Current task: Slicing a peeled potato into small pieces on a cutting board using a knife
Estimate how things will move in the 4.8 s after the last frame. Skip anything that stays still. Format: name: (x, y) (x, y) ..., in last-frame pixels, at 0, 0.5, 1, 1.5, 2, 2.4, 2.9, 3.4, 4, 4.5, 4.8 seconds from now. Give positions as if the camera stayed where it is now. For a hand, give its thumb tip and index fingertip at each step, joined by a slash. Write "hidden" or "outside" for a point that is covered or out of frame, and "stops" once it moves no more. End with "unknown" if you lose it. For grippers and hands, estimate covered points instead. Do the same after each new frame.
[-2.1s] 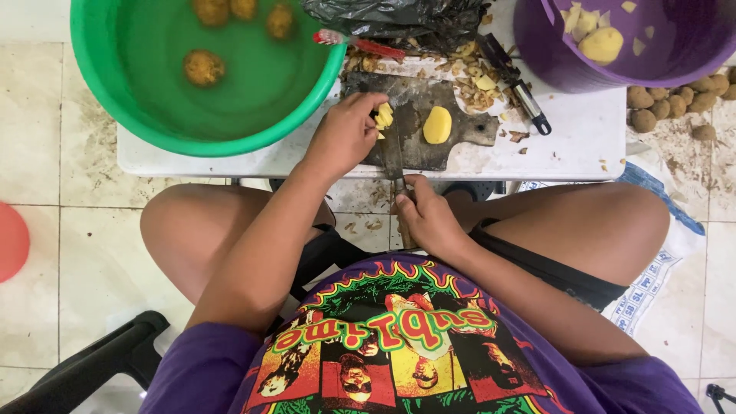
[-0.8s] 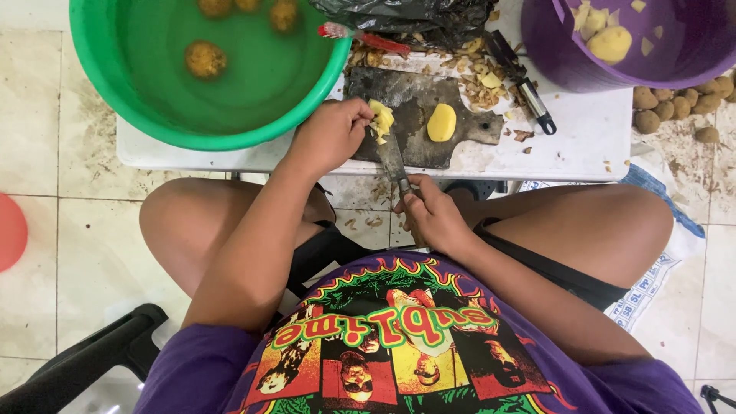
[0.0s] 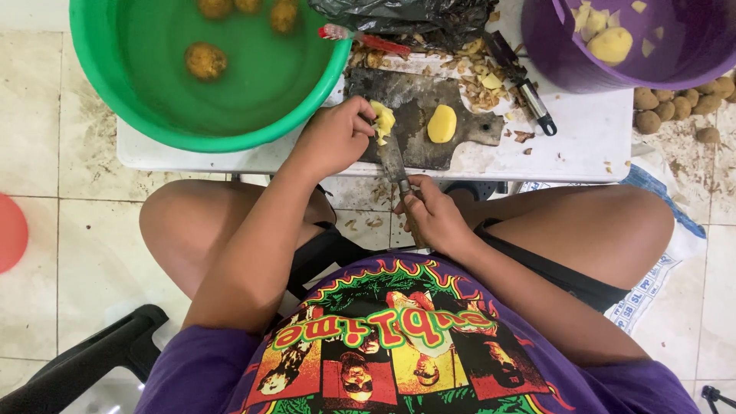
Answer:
kitchen knife: (397, 173) (410, 168) (675, 56) (681, 44) (675, 51) (672, 50) (663, 55) (508, 115) (459, 148) (455, 149) (452, 162)
pile of chopped potato bits: (382, 121) (395, 113) outside (645, 40) stops
peeled potato half: (442, 124) (442, 124) (442, 124) (442, 124) (442, 124) (442, 124) (439, 122) (423, 113) stops
left hand: (360, 137)/(371, 123) (362, 128)/(373, 118) (368, 143)/(384, 135) (369, 143)/(386, 134) (372, 143)/(388, 133) (399, 139)/(411, 122) (446, 144)/(450, 107) (424, 132)/(417, 89) (420, 124)/(420, 104) (422, 124)/(421, 106) (427, 124)/(419, 107)
right hand: (412, 196)/(406, 182) (426, 193)/(414, 178) (657, 109)/(667, 95) (664, 105)/(684, 76) (663, 106)/(680, 91) (653, 102)/(676, 87) (638, 110)/(665, 87) (509, 163)/(524, 137) (469, 191)/(478, 165) (462, 191)/(472, 174) (457, 195)/(473, 195)

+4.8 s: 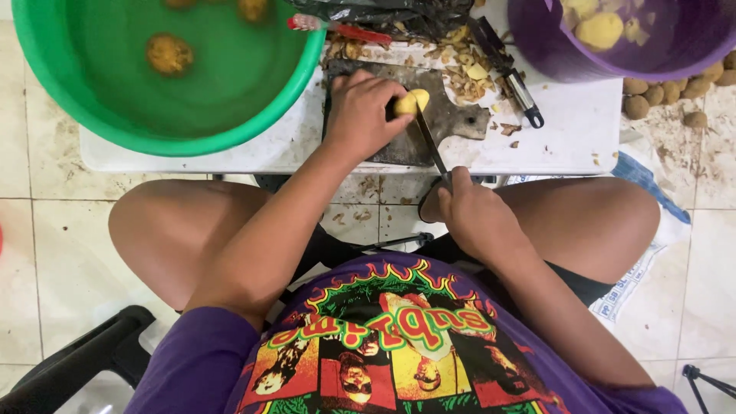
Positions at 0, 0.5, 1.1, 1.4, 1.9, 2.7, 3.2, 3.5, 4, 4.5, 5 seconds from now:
kitchen knife: (437, 159) (436, 151) (422, 159) (420, 158) (419, 165) (414, 171) (410, 173) (409, 170) (410, 171) (413, 179) (412, 172)
peeled potato half: (409, 102) (387, 109) (385, 109) (385, 108) (386, 107) (377, 126) stops
left hand: (411, 119)/(401, 101) (391, 125)/(385, 96) (381, 120)/(379, 109) (380, 121)/(379, 110) (380, 117)/(382, 110) (367, 136)/(372, 119) (368, 126)/(372, 116) stops
right hand: (442, 193)/(458, 192) (443, 194)/(456, 186) (432, 201)/(442, 187) (429, 201)/(441, 189) (426, 199)/(444, 201) (425, 212)/(434, 200) (424, 213)/(430, 200) (423, 209)/(430, 197) (422, 213)/(431, 199) (425, 222)/(435, 209) (424, 211)/(433, 200)

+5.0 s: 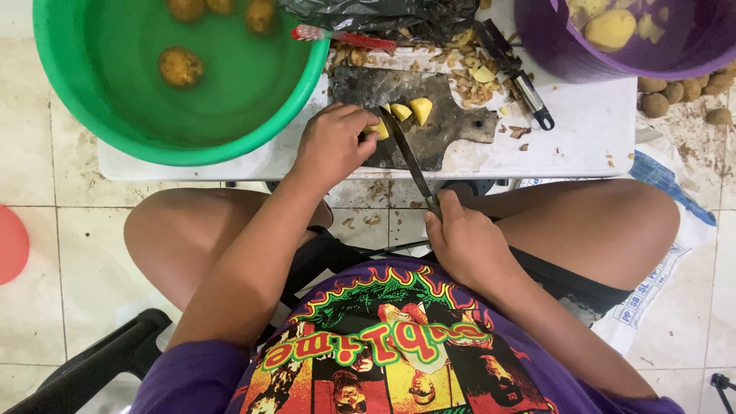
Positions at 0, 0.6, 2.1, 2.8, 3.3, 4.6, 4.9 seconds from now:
kitchen knife: (417, 177) (414, 178) (413, 173) (407, 163) (406, 174) stops
right hand: (430, 217)/(439, 205) (429, 216)/(438, 204) (426, 212)/(435, 197) (420, 201)/(430, 187) (418, 216)/(426, 200) (422, 211)/(433, 198) (423, 212)/(430, 197)

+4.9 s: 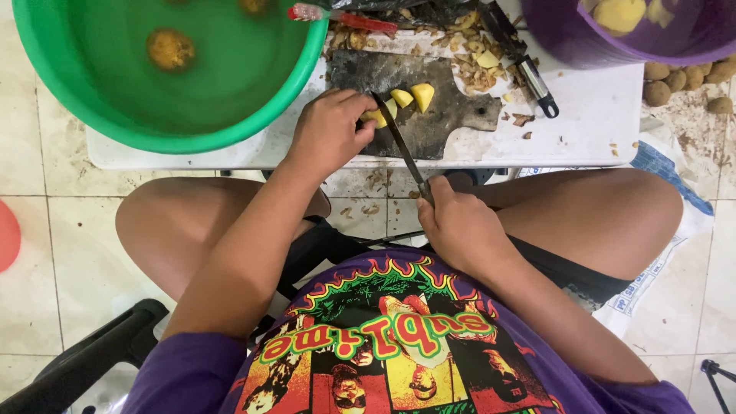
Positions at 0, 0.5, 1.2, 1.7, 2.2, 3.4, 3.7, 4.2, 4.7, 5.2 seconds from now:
kitchen knife: (409, 162) (416, 174) (418, 174) (413, 171) (413, 171) (410, 172) (410, 172) (411, 174) (409, 175) (422, 187)
right hand: (425, 202)/(432, 187) (432, 216)/(440, 202) (434, 216)/(440, 202) (431, 212)/(436, 198) (429, 210)/(434, 197) (427, 213)/(434, 196) (425, 211)/(433, 194) (426, 213)/(434, 197) (422, 211)/(432, 193) (445, 232)/(453, 221)

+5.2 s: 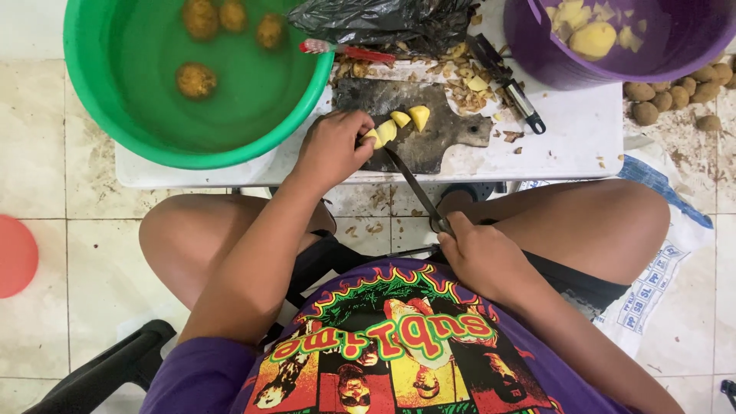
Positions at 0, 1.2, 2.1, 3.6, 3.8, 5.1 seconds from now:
kitchen knife: (421, 197) (412, 185) (411, 185) (411, 189) (414, 191) (408, 182)
right hand: (444, 237)/(451, 229) (428, 222)/(435, 212) (427, 219)/(434, 206) (425, 222)/(435, 214) (429, 228)/(439, 220) (429, 225)/(419, 183)

